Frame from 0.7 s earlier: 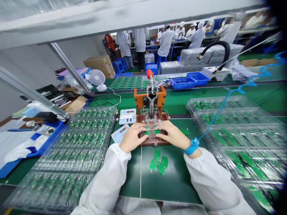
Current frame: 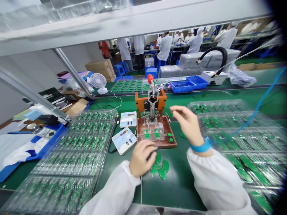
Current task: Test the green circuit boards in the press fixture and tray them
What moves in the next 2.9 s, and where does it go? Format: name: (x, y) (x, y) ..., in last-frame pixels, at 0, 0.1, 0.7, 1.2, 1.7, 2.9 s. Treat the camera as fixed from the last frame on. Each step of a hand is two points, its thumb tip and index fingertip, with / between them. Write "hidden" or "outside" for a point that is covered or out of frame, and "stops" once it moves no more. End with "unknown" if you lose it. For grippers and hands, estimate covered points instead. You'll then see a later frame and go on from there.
red-handled press lever: (150, 79) (150, 79) (153, 102) (153, 112) stops
left hand: (154, 151)/(156, 148) (161, 161)/(165, 156) (162, 162)/(166, 159) (163, 164)/(167, 162) (131, 140)/(131, 124) (127, 145)/(128, 124)
right hand: (172, 113)/(167, 109) (170, 96)/(167, 91) (157, 102)/(144, 84) (157, 131)/(148, 121) (156, 132)/(151, 123) (156, 132)/(150, 124)

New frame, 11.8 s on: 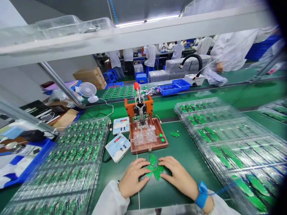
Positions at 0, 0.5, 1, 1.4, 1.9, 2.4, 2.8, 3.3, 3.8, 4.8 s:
red-handled press lever: (136, 86) (136, 86) (136, 86) (136, 86) (136, 86) (137, 118) (141, 118) stops
green circuit board: (149, 171) (146, 170) (141, 139) stops
green circuit board: (160, 168) (160, 158) (150, 137) stops
left hand: (148, 178)/(152, 173) (145, 174)/(146, 168) (141, 142)/(141, 139) (139, 143)/(141, 140) (154, 162)/(157, 157) (153, 161)/(157, 158) (154, 161)/(158, 158) (130, 146)/(130, 140) (126, 149)/(125, 129) (123, 153)/(122, 131)
right hand: (160, 175)/(158, 167) (160, 163)/(158, 159) (149, 140)/(148, 136) (153, 134)/(151, 134) (133, 72)/(133, 81) (142, 121)/(129, 115) (144, 132)/(136, 128) stops

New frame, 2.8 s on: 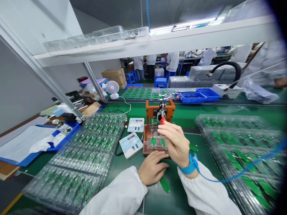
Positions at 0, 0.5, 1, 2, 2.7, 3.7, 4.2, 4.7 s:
bunch of green circuit boards: hidden hidden hidden hidden hidden (102, 141) (105, 140) (97, 136)
left hand: (165, 169)/(170, 168) (143, 147)/(144, 140) (137, 149)/(138, 129) (134, 151)/(136, 130) (110, 143)/(109, 145) (104, 140)/(104, 140) (104, 143)/(105, 143) (97, 139)/(96, 138)

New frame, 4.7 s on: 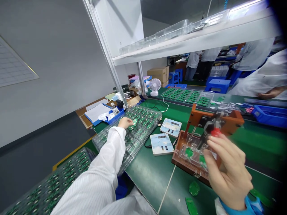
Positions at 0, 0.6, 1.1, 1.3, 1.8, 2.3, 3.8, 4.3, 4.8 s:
red-handled press lever: (216, 133) (215, 133) (214, 133) (214, 132) (215, 132) (215, 140) (213, 143) (226, 92) (224, 91)
bunch of green circuit boards: (134, 122) (134, 126) (134, 126) (134, 127) (133, 128) (182, 185) hidden hidden hidden
left hand: (134, 125)/(133, 124) (135, 127)/(133, 127) (135, 128)/(133, 128) (135, 128)/(133, 127) (134, 128)/(135, 126) (176, 182)/(183, 178) (177, 178)/(167, 182) unknown
right hand: (203, 151)/(210, 142) (204, 151)/(210, 142) (203, 151)/(207, 141) (204, 151)/(208, 141) (204, 155)/(207, 141) (185, 191)/(184, 175) (212, 150)/(212, 130) (236, 73)/(224, 71) (225, 146)/(222, 142)

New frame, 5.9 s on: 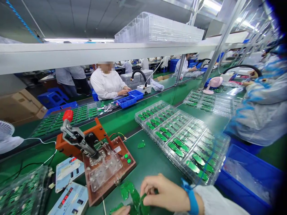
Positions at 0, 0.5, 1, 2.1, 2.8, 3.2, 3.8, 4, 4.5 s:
red-handled press lever: (68, 115) (68, 115) (68, 115) (68, 115) (68, 115) (68, 115) (68, 115) (65, 113) (55, 188)
green circuit board: outside outside outside outside (99, 179) (102, 177) stops
green circuit board: hidden hidden hidden (133, 193) (114, 167) stops
right hand: (142, 198)/(141, 193) (157, 116)/(158, 114) (154, 115)/(155, 113) (133, 194)/(127, 192) (115, 171)/(108, 167) (116, 169)/(109, 168) (85, 113)/(81, 112) (50, 101)/(54, 110) (75, 179)/(25, 196)

